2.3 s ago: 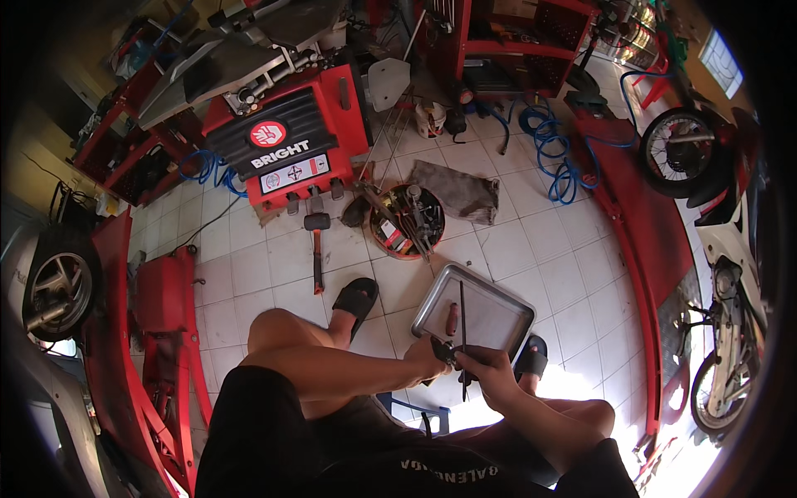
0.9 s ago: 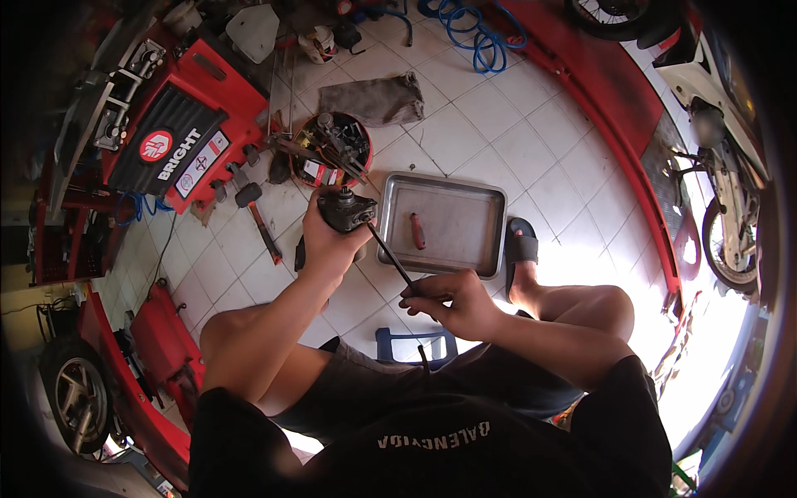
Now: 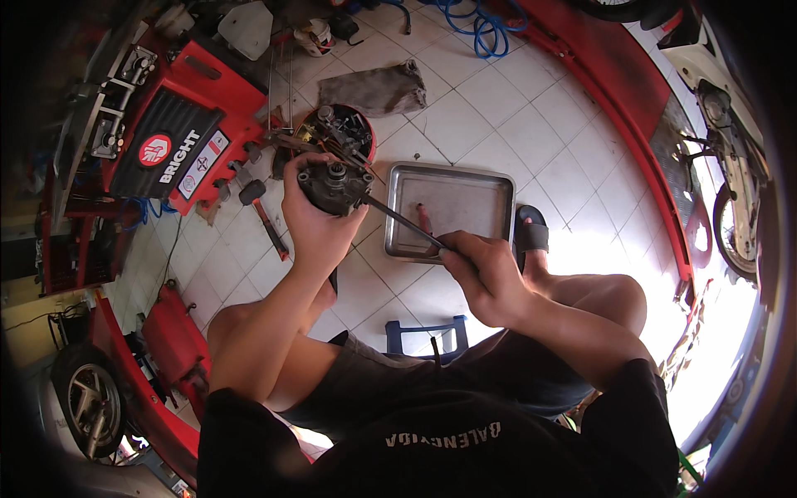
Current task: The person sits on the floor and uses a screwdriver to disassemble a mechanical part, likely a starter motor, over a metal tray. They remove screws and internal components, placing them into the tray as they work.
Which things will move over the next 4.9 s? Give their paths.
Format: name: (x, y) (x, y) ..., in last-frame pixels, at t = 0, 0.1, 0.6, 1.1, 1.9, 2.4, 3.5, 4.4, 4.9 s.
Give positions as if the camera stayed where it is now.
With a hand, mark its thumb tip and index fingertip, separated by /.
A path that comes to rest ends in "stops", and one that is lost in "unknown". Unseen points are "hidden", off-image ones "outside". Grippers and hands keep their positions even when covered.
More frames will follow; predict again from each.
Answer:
dark metal starter motor: (334, 187) (329, 180) (328, 179) (331, 180) (333, 184) (339, 185) (343, 189) (342, 210) (323, 213)
long black screwdriver: (432, 240) (418, 250) (425, 242) (429, 229) (431, 226) (436, 223) (434, 243) (449, 188) (426, 225)
left hand: (367, 201)/(326, 160) (361, 194)/(321, 157) (358, 190)/(321, 156) (360, 190)/(325, 160) (358, 196)/(327, 166) (359, 200)/(331, 169) (368, 201)/(338, 164) (357, 186)/(348, 181) (330, 180)/(325, 175)
right hand: (449, 257)/(438, 248) (443, 266)/(436, 256) (443, 261)/(443, 251) (449, 250)/(445, 237) (465, 250)/(450, 223) (469, 250)/(450, 218) (453, 258)/(441, 256) (459, 200)/(441, 206) (443, 241)/(438, 233)

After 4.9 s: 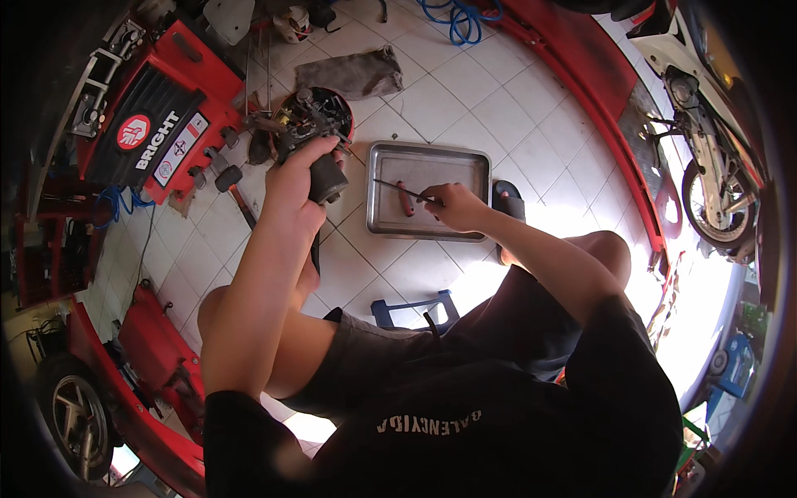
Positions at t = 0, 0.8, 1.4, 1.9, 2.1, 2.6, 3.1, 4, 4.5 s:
dark metal starter motor: (323, 173) (297, 155) (295, 164) (302, 164) (303, 161) (298, 167) (298, 174) (375, 191) (370, 196)
long black screwdriver: (413, 194) (429, 214) (422, 210) (419, 207) (436, 203) (411, 200) (417, 161) (490, 122) (566, 87)
short red-handled screwdriver: (405, 200) (405, 200) (401, 198) (403, 198) (405, 195) (386, 180) (382, 116) (454, 54) (530, 3)
left hand: (332, 139)/(325, 136) (306, 130)/(297, 129) (304, 138)/(299, 137) (311, 141)/(297, 140) (312, 136)/(301, 137) (306, 145)/(296, 145) (301, 148)/(292, 143) (395, 177)/(380, 164) (387, 177)/(374, 168)
right hand: (431, 208)/(425, 202) (445, 223)/(443, 219) (433, 219)/(434, 219) (429, 210)/(429, 209) (441, 209)/(437, 209) (410, 199)/(403, 205) (418, 157)/(408, 168) unknown

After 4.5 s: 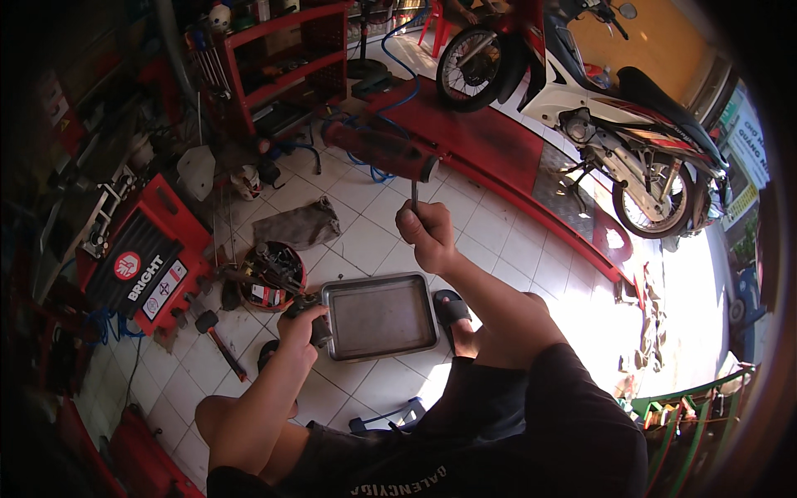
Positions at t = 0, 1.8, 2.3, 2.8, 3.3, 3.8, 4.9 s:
dark metal starter motor: (315, 324) (272, 307) (266, 294) (247, 304) (265, 294) (313, 309) (256, 331)
long black screwdriver: (415, 202) (339, 265) (329, 287) (321, 313) (370, 231) (364, 281) (370, 287)
short red-handled screwdriver: (380, 149) (287, 224) (280, 244) (254, 261) (296, 278) (331, 292) (354, 306)
left hand: (324, 307)/(315, 302) (271, 304)/(279, 256) (261, 284)/(260, 246) (235, 297)/(236, 252) (273, 282)/(265, 260) (335, 314)/(316, 284) (250, 305)/(247, 297)
right hand: (401, 217)/(404, 231) (336, 268)/(348, 289) (324, 295)/(334, 313) (325, 316)/(344, 339) (367, 234)/(365, 261) (345, 280)/(346, 297) (355, 302)/(367, 302)

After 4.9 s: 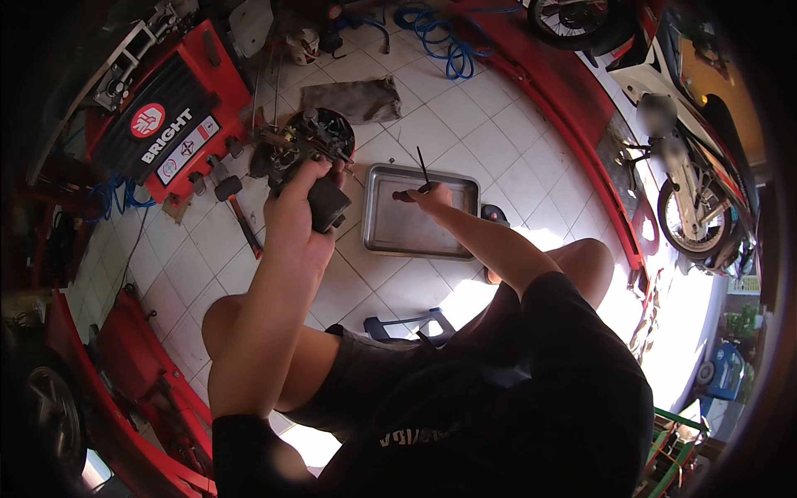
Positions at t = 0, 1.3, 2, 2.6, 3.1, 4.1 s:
dark metal starter motor: (321, 199) (290, 203) (294, 204) (316, 201) (319, 200) (322, 202)
long black screwdriver: (427, 181) (380, 160) (389, 163) (396, 172) (416, 238) (421, 198)
short red-handled screwdriver: (405, 195) hidden hidden (384, 174) (378, 201) (391, 165)
left hand: (325, 164)/(317, 155) (297, 173)/(291, 170) (301, 176)/(299, 173) (327, 180)/(321, 178) (334, 179)/(324, 174) (337, 181)/(328, 172)
right hand: (408, 192)/(419, 195) (376, 176)/(386, 166) (398, 176)/(398, 171) (395, 184)/(403, 181) (415, 238)/(423, 240) (427, 212)/(427, 208)

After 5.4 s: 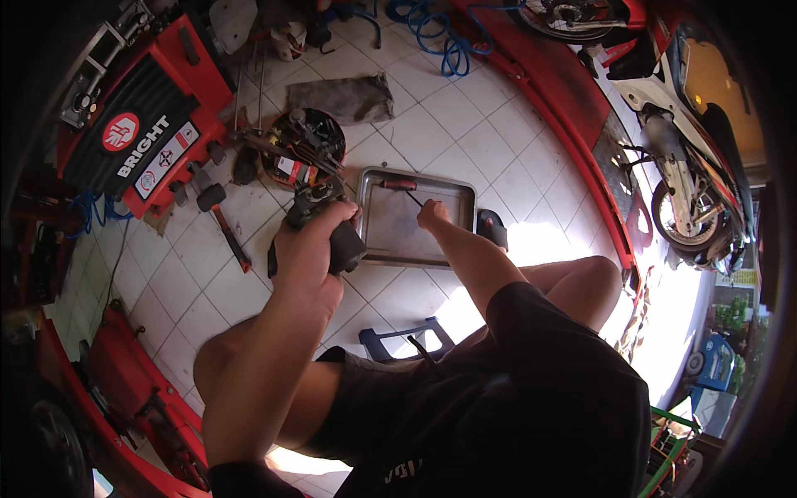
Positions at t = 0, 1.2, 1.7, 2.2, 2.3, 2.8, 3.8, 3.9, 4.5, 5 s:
dark metal starter motor: (334, 232) (327, 237) (329, 237) (334, 229) (333, 229) (331, 231) (365, 219) (372, 222) (380, 200) (383, 201)
long black screwdriver: (421, 205) (400, 197) (400, 198) (426, 208) (426, 206) (407, 197) (453, 162) (457, 185) (458, 241) (445, 257)
left hand: (349, 209)/(333, 195) (343, 213)/(329, 203) (344, 212)/(328, 204) (352, 207)/(334, 198) (350, 206)/(332, 198) (348, 208)/(331, 199) (384, 191)/(375, 178) (387, 189)/(381, 178) (349, 149)/(383, 158) (352, 147)/(393, 161)
right hand: (426, 217)/(426, 212) (405, 201)/(405, 202) (405, 204)/(405, 205) (431, 213)/(432, 212) (429, 213)/(430, 211) (415, 205)/(416, 202) (462, 175)/(448, 187) (472, 193)/(455, 206) (477, 261)/(452, 263) (458, 268)/(433, 272)

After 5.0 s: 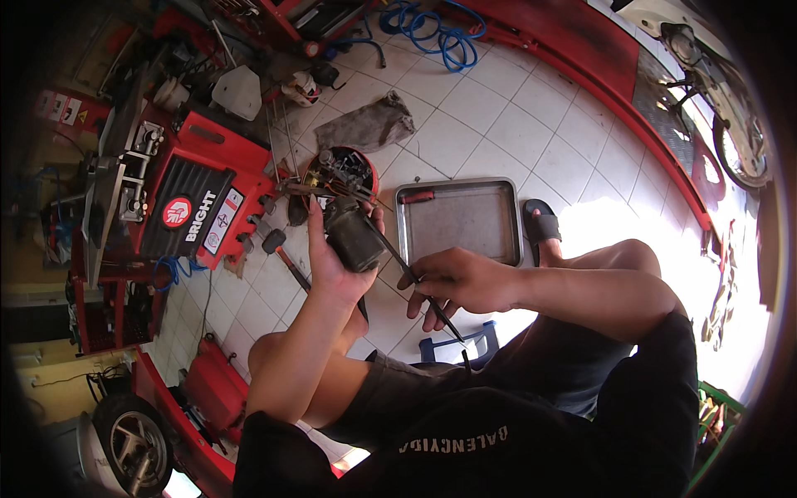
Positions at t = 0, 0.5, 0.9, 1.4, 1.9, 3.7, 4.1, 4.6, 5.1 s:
dark metal starter motor: (352, 237) (348, 240) (347, 239) (350, 242) (350, 243) (336, 227) (341, 219) (344, 218) (336, 219)
long black screwdriver: (413, 278) (408, 278) (403, 277) (405, 277) (403, 277) (398, 264) (404, 237) (412, 226) (405, 257)
left hand: (309, 202)/(357, 198) (304, 209)/(346, 203) (306, 210)/(344, 206) (309, 209)/(346, 207) (308, 210)/(351, 208) (337, 204)/(338, 195) (343, 198)/(336, 188) (349, 193)/(336, 186) (334, 196)/(340, 179)
right hand: (423, 287)/(408, 292) (419, 288)/(404, 292) (414, 290)/(403, 294) (416, 290)/(405, 294) (414, 290)/(404, 294) (403, 250)/(378, 272) (407, 242)/(400, 259) (416, 236)/(414, 240) (412, 238)/(393, 272)

